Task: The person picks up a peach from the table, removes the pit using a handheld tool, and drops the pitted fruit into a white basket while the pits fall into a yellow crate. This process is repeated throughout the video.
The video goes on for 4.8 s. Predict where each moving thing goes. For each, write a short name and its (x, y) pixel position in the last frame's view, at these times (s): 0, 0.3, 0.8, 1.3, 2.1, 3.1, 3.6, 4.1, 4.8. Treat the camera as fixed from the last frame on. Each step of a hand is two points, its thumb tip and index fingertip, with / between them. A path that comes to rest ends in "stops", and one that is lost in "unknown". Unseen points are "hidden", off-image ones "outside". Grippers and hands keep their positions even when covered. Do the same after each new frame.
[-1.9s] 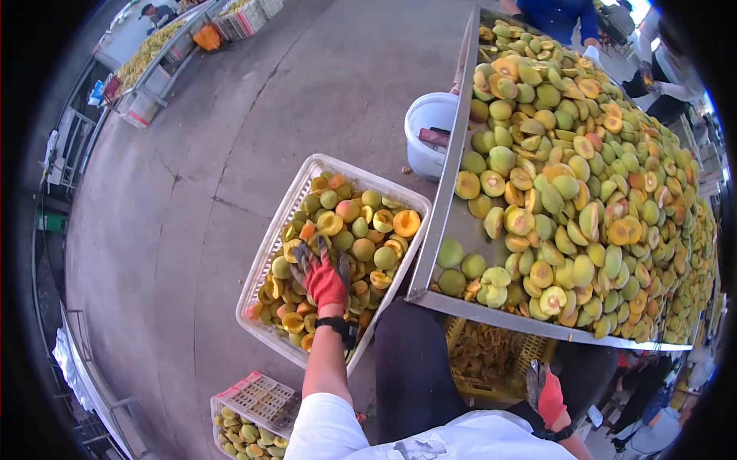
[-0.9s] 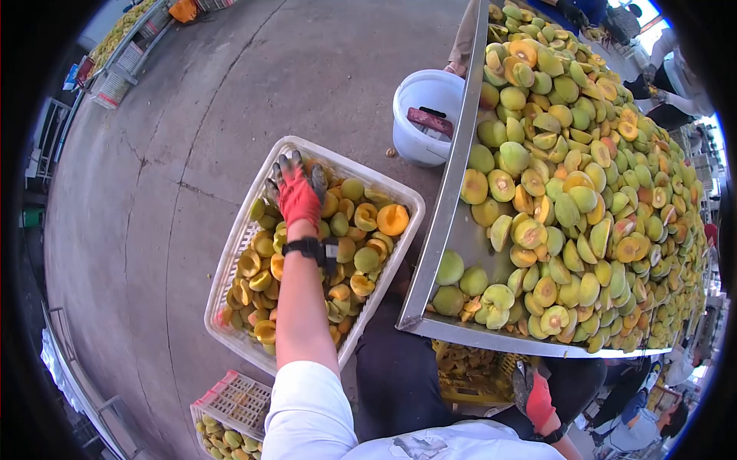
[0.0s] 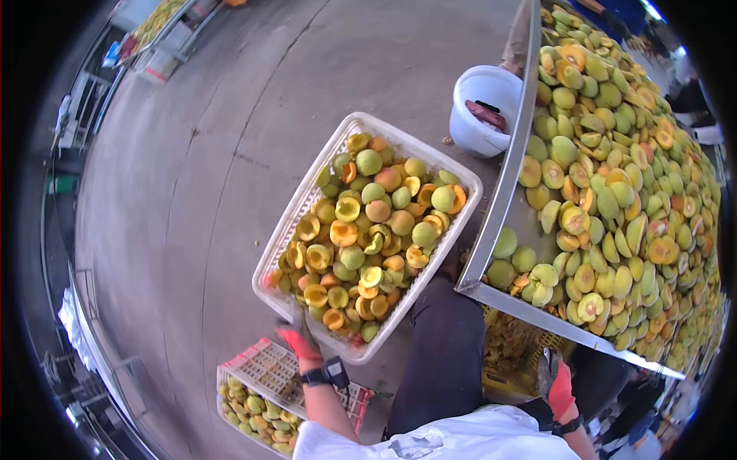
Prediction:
white plastic basket of pitted peach halves: (366, 236) (366, 234) (371, 230) (362, 226) (386, 255) stops
metal pitting tool with loop blade: (547, 359) (550, 364) (561, 369) (559, 372) (595, 394) (586, 427) (569, 427) (559, 420) (575, 435)
yellow-green peach half: hidden hidden hidden hidden (607, 272) (591, 412) (597, 421) (591, 416) (589, 405)
left hand: (304, 306)/(295, 297) (302, 302)/(309, 306) (299, 295)/(308, 305) (297, 306)/(289, 289) (613, 273)/(608, 255) (612, 402)/(603, 388) (606, 427)/(604, 396) (601, 421)/(598, 390) (592, 406)/(595, 391)
right hand: (560, 355)/(548, 354) (560, 358)/(550, 359) (570, 367)/(558, 368) (563, 379)/(553, 380) (586, 405)/(591, 399) (588, 439)/(570, 433) (555, 444)/(560, 436) (545, 439)/(549, 427) (565, 454)/(557, 447)

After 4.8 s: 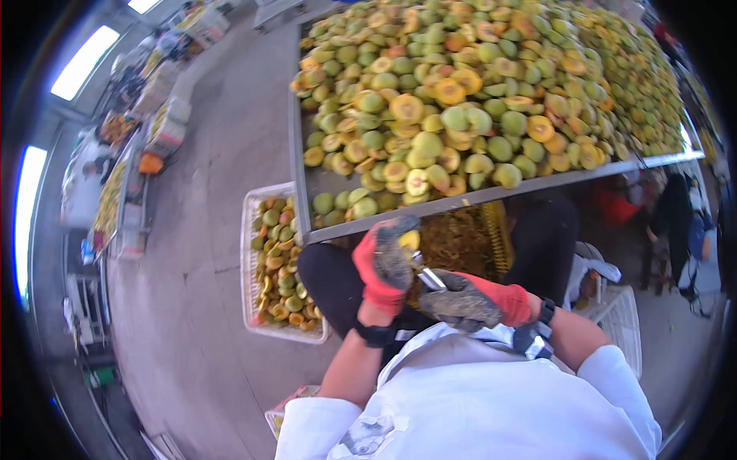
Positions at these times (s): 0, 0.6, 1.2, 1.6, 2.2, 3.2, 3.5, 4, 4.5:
metal pitting tool with loop blade: (427, 275) (427, 278) (441, 269) (428, 266) (448, 246) (468, 238) (468, 239) (478, 241) (443, 237)
yellow-green peach half: (408, 240) (415, 251) (380, 225) (405, 243) (413, 238) (364, 244) hidden hidden hidden
left hand: (400, 237)/(401, 226) (402, 236)/(426, 238) (351, 217)/(380, 205) (392, 232)/(398, 220) (399, 235)/(400, 219) (354, 245)/(349, 225) (245, 253)/(247, 242) (399, 177)/(385, 159) (390, 213)/(396, 203)
right hand: (435, 299)/(422, 298) (441, 301)/(422, 294) (447, 295)/(449, 283) (425, 287)/(430, 277) (445, 263)/(444, 259) (474, 242)/(467, 249) (468, 247)/(466, 255) (488, 247)/(472, 250) (442, 259)/(442, 246)

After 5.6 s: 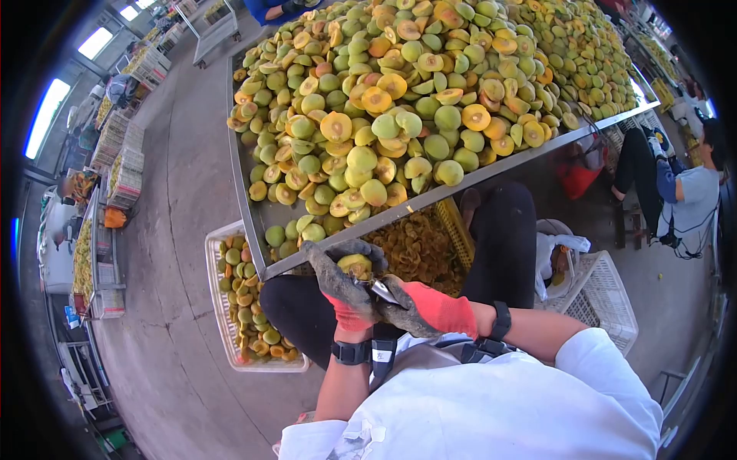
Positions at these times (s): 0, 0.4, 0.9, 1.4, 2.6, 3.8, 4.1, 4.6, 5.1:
metal pitting tool with loop blade: (379, 289) (376, 292) (381, 291) (386, 296) (413, 241) (425, 237) (425, 239) (445, 237) (388, 260)
orange-yellow peach half: (354, 199) (354, 199) (354, 199) (354, 199) (354, 199) (354, 199) (354, 199) (359, 199) (363, 257)
left hand: (309, 253)/(357, 250) (312, 250)/(356, 255) (322, 246)/(365, 252) (315, 239)/(355, 242) (367, 263)/(369, 245) (232, 309)/(231, 300) (324, 228)/(321, 205) (365, 210)/(362, 185) (377, 257)/(364, 234)
right hand: (382, 311)/(381, 295) (381, 314)/(377, 304) (383, 315)/(378, 309) (400, 320)/(391, 315) (412, 257)/(410, 256) (443, 233)/(428, 240) (441, 238)/(426, 247) (445, 256)/(446, 243) (399, 276)/(388, 275)

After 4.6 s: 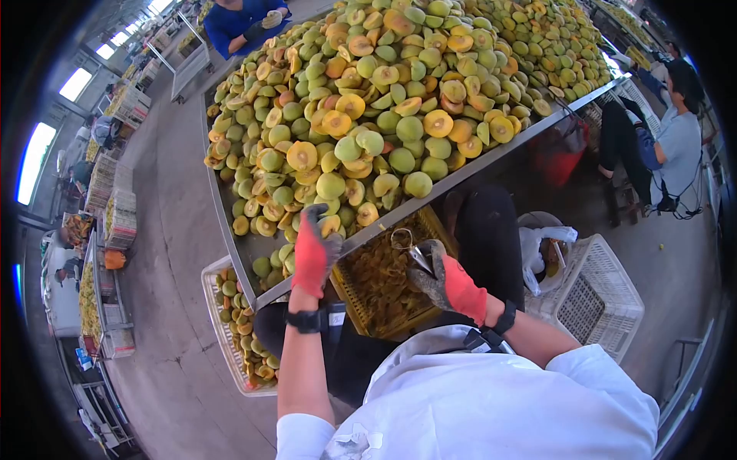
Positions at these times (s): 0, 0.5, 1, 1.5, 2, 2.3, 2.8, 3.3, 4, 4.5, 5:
metal pitting tool with loop blade: (415, 252) (356, 284) (362, 295) (369, 272) (355, 297) (359, 307) (368, 318) (383, 336) (405, 355) (424, 332) (433, 291)
orange-yellow peach half: (329, 225) (333, 283) (336, 291) (337, 260) (332, 287) (335, 299) (343, 306) (367, 329) (389, 337) (407, 308) (383, 274)
left hand: (336, 236)/(329, 211) (345, 282)/(331, 261) (297, 281)/(325, 269) (317, 268)/(330, 249) (289, 277)/(331, 270) (293, 277)/(337, 278) (308, 274)/(350, 289) (319, 348)/(345, 320) (346, 324)/(397, 314) (369, 291)/(412, 285) (347, 266)/(376, 256)
right hand: (417, 271)/(417, 258) (368, 298)/(359, 297) (370, 309)/(365, 300) (368, 293)/(367, 290) (365, 301)/(358, 309) (369, 315)/(371, 317) (373, 327)/(371, 332) (389, 349)/(381, 342) (415, 378)/(404, 374) (440, 349)/(424, 351) (437, 310)/(431, 303)

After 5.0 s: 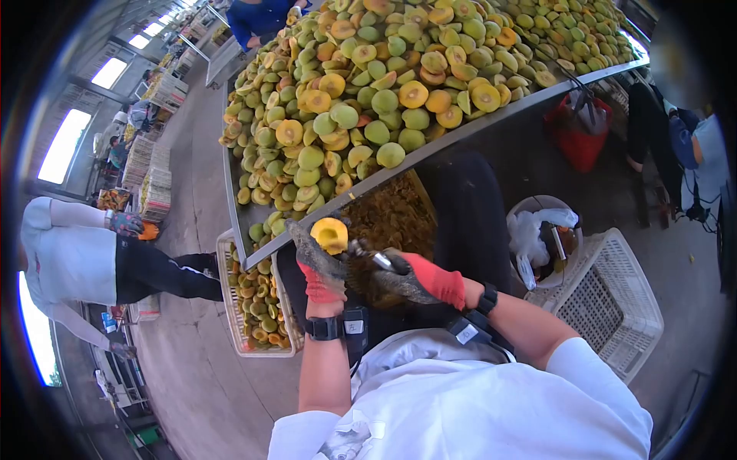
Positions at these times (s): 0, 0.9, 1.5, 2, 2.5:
metal pitting tool with loop blade: (379, 259) (350, 252) (380, 231) (396, 232) (378, 242)
orange-yellow peach half: (329, 236) (325, 251) (310, 267) (256, 319) hidden
left hand: (290, 224)/(324, 218) (278, 236)/(325, 231) (274, 249)/(311, 249) (238, 322)/(250, 315) (245, 243)/(234, 235)
right hand: (379, 278)/(378, 272) (361, 263)/(357, 261) (387, 232)/(382, 244) (407, 228)/(398, 234) (394, 236)/(383, 240)

